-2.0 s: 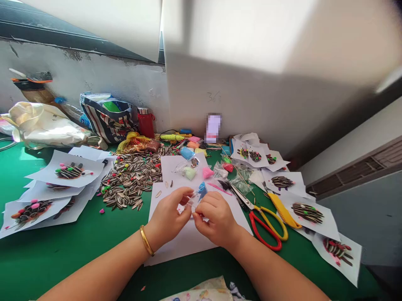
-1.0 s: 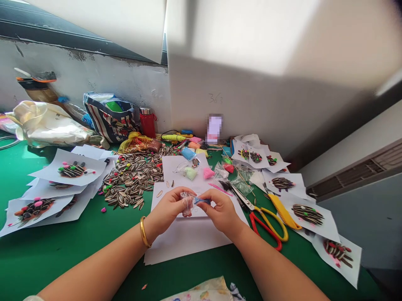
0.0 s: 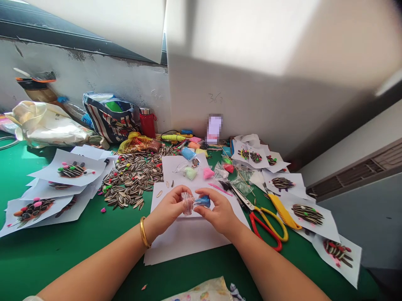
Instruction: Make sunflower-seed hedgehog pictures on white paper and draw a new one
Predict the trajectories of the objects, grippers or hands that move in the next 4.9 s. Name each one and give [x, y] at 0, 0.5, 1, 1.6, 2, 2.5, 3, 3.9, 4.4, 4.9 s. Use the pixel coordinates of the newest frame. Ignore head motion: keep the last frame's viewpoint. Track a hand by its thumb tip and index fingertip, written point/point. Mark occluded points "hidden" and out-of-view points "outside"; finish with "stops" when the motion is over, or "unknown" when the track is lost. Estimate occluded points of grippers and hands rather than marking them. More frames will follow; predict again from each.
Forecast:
right hand: [194, 207]/[195, 195] [200, 198]/[196, 195] [202, 195]/[199, 197] [200, 198]/[196, 192] [197, 201]/[196, 201] [195, 209]/[195, 197] [195, 208]/[195, 206] [201, 199]/[197, 197] [199, 203]/[196, 195] [197, 204]/[195, 201]

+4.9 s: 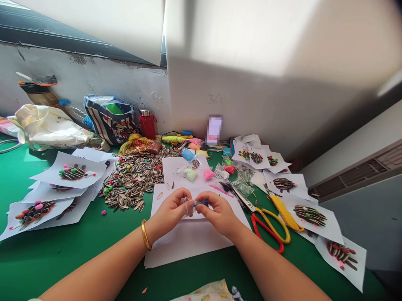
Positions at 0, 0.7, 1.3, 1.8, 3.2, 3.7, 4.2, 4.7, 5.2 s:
right hand: [198, 206]/[196, 202] [206, 195]/[204, 199] [207, 192]/[206, 196] [201, 199]/[201, 201] [197, 204]/[187, 195] [200, 199]/[197, 189] [200, 199]/[194, 191] [198, 203]/[190, 199] [202, 199]/[196, 191]

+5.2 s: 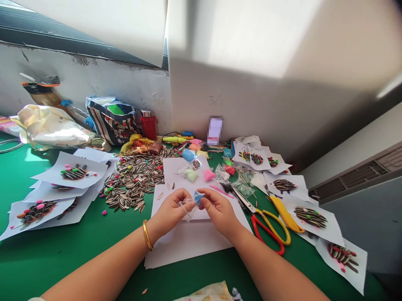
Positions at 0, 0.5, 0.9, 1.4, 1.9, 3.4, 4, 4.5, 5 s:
left hand: [195, 202]/[186, 205] [195, 202]/[188, 206] [196, 202]/[188, 205] [194, 198]/[196, 191] [193, 197]/[195, 189] [192, 195]/[196, 193] [192, 194]/[195, 194] [196, 201]/[195, 199] [196, 201]/[198, 203]
right hand: [202, 200]/[197, 192] [199, 204]/[194, 204] [201, 202]/[197, 198] [200, 203]/[197, 195] [200, 202]/[198, 194] [201, 201]/[196, 193] [202, 200]/[199, 197] [203, 199]/[202, 201] [202, 201]/[202, 204]

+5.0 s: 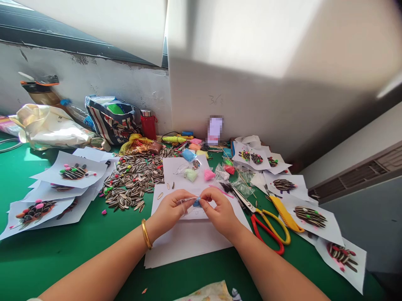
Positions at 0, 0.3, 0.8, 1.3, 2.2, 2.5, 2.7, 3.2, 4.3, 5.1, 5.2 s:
small clear plastic bag of blue clay: [195, 202] [196, 201] [198, 198] [198, 192] [196, 194] [196, 195] [194, 197] [195, 197] [196, 198] stops
left hand: [196, 201]/[198, 203] [194, 199]/[196, 199] [196, 201]/[190, 193] [190, 195]/[195, 191] [193, 198]/[195, 197] [192, 198]/[192, 198] [194, 201]/[193, 202] [195, 201]/[195, 199] [194, 201]/[195, 199] [191, 199]/[195, 191] [191, 199]/[195, 192]
right hand: [202, 201]/[202, 204] [204, 199]/[203, 203] [207, 195]/[205, 198] [205, 196]/[204, 191] [201, 200]/[196, 190] [200, 199]/[199, 194] [198, 201]/[196, 196] [202, 199]/[200, 200] [205, 198]/[201, 198] [206, 197]/[200, 196] [208, 195]/[203, 195]

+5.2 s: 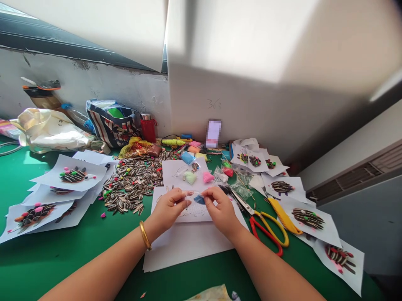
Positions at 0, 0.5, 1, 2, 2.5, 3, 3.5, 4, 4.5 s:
left hand: [190, 201]/[194, 194] [192, 200]/[196, 196] [194, 203]/[197, 195] [193, 198]/[195, 194] [194, 203]/[195, 193] [192, 202]/[193, 194] [189, 196]/[191, 190] [191, 201]/[196, 195] [192, 201]/[190, 203]
right hand: [206, 197]/[201, 197] [203, 199]/[198, 194] [204, 200]/[200, 192] [205, 196]/[206, 195] [203, 200]/[202, 203] [203, 200]/[202, 203] [202, 201]/[202, 203] [201, 200]/[200, 205] [200, 201]/[199, 206]

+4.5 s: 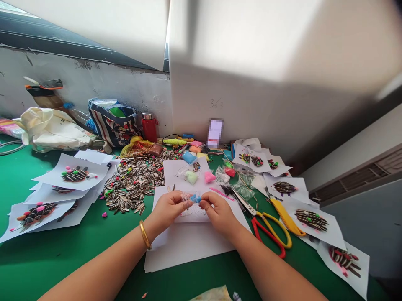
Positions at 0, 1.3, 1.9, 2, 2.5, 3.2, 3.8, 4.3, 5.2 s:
small clear plastic bag of blue clay: [195, 198] [198, 195] [200, 199] [200, 199] [198, 197] [199, 200] [198, 204] stops
left hand: [194, 202]/[192, 203] [193, 199]/[195, 192] [194, 202]/[198, 195] [193, 202]/[198, 194] [192, 200]/[196, 192] [189, 203]/[200, 198] [187, 205]/[200, 203] stops
right hand: [202, 202]/[201, 206] [204, 202]/[203, 188] [201, 203]/[200, 198] [201, 203]/[201, 200] [208, 198]/[207, 201] [207, 198]/[206, 202] [204, 200]/[201, 202] [209, 201]/[206, 204] [212, 195]/[210, 198]

